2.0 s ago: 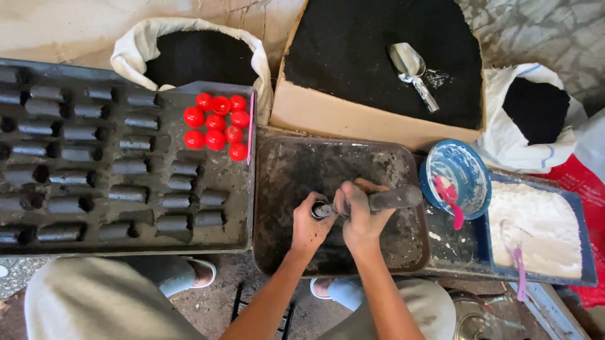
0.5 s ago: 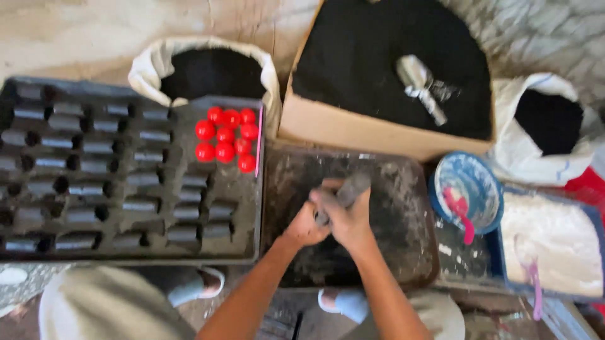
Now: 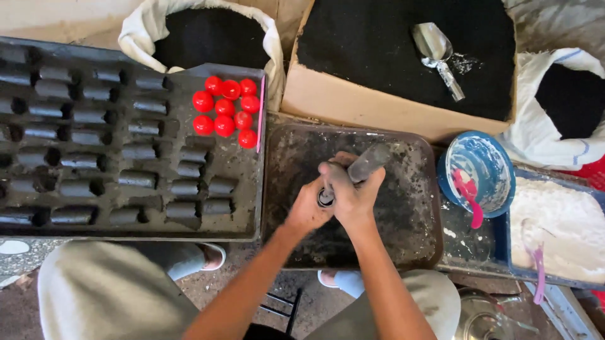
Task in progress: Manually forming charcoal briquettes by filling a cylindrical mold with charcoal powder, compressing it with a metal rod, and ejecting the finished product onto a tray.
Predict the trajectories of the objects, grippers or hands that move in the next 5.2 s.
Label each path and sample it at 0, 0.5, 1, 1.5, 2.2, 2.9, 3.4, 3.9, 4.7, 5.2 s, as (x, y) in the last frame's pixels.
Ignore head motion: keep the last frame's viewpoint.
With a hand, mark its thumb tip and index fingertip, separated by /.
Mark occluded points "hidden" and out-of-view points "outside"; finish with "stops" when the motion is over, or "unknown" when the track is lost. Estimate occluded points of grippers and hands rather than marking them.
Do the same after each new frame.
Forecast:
cylindrical metal mold: (325, 197) (324, 198) (326, 195) (325, 198) (327, 196) (317, 208) (327, 223) (323, 198) (255, 214) (294, 220)
long dark metal rod: (354, 175) (354, 179) (369, 174) (355, 185) (354, 185) (358, 221) (375, 312) (349, 283) (298, 276) (321, 285)
left hand: (337, 205)/(327, 201) (339, 196)/(325, 205) (337, 195)/(331, 197) (336, 199)/(327, 202) (340, 198)/(329, 201) (302, 215)/(308, 207) (321, 214)/(304, 210) (333, 192)/(309, 162) (230, 185)/(241, 185) (279, 194)/(287, 189)
right hand: (325, 165)/(343, 194) (321, 168)/(343, 195) (339, 160)/(346, 162) (325, 175)/(339, 199) (330, 166)/(345, 202) (331, 209)/(333, 221) outside/(363, 336) (358, 330)/(350, 315) (305, 309)/(306, 314) (335, 326)/(334, 314)

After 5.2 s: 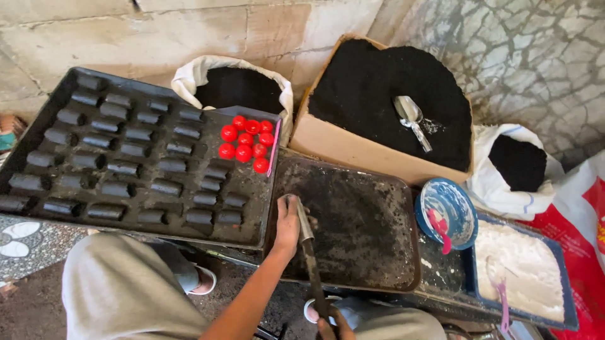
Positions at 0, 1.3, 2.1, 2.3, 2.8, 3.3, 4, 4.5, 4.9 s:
cylindrical metal mold: (302, 219) (332, 228) (329, 232) (331, 233) (330, 231) (329, 229) (324, 231) (326, 246) (316, 211)
long dark metal rod: (316, 285) (363, 205) (353, 210) (361, 210) (369, 213) (368, 203) (370, 210) (382, 277) (359, 294)
left hand: (294, 196)/(298, 196) (348, 231)/(339, 227) (340, 236)/(337, 228) (340, 236)/(336, 227) (339, 234)/(335, 230) (337, 234)/(331, 234) (323, 241)/(313, 220) (316, 234)/(325, 240) (315, 206)/(304, 191)
right hand: (326, 321)/(325, 312) (356, 199)/(357, 205) (337, 197)/(352, 219) (343, 198)/(358, 227) (355, 203)/(365, 218) (363, 202)/(383, 211) (364, 206)/(378, 214) (379, 293)/(372, 293) (386, 338)/(376, 319)

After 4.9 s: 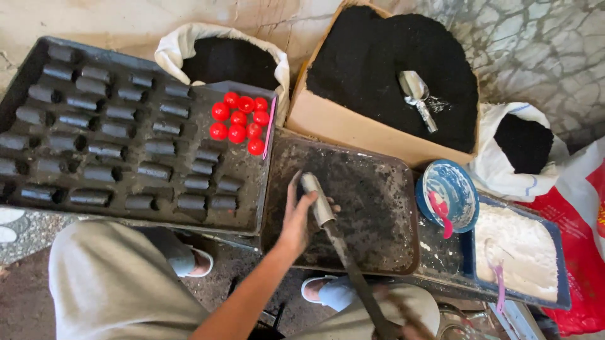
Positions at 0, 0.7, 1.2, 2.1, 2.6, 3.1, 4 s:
cylindrical metal mold: (317, 199) (259, 188) (256, 187) (256, 187) (255, 186) (254, 186) (321, 192)
long dark metal rod: (359, 281) (293, 260) (291, 254) (291, 247) (290, 240) (286, 236) (340, 243)
left hand: (315, 195)/(304, 178) (240, 163)/(246, 164) (243, 166)/(259, 178) (247, 169)/(256, 180) (243, 166)/(252, 176) (241, 168)/(251, 178) (311, 177)/(311, 180)
right hand: (387, 326)/(376, 307) (304, 291)/(299, 282) (298, 284)/(299, 276) (299, 274)/(306, 259) (297, 263)/(303, 248) (290, 256)/(296, 243) (341, 261)/(350, 246)

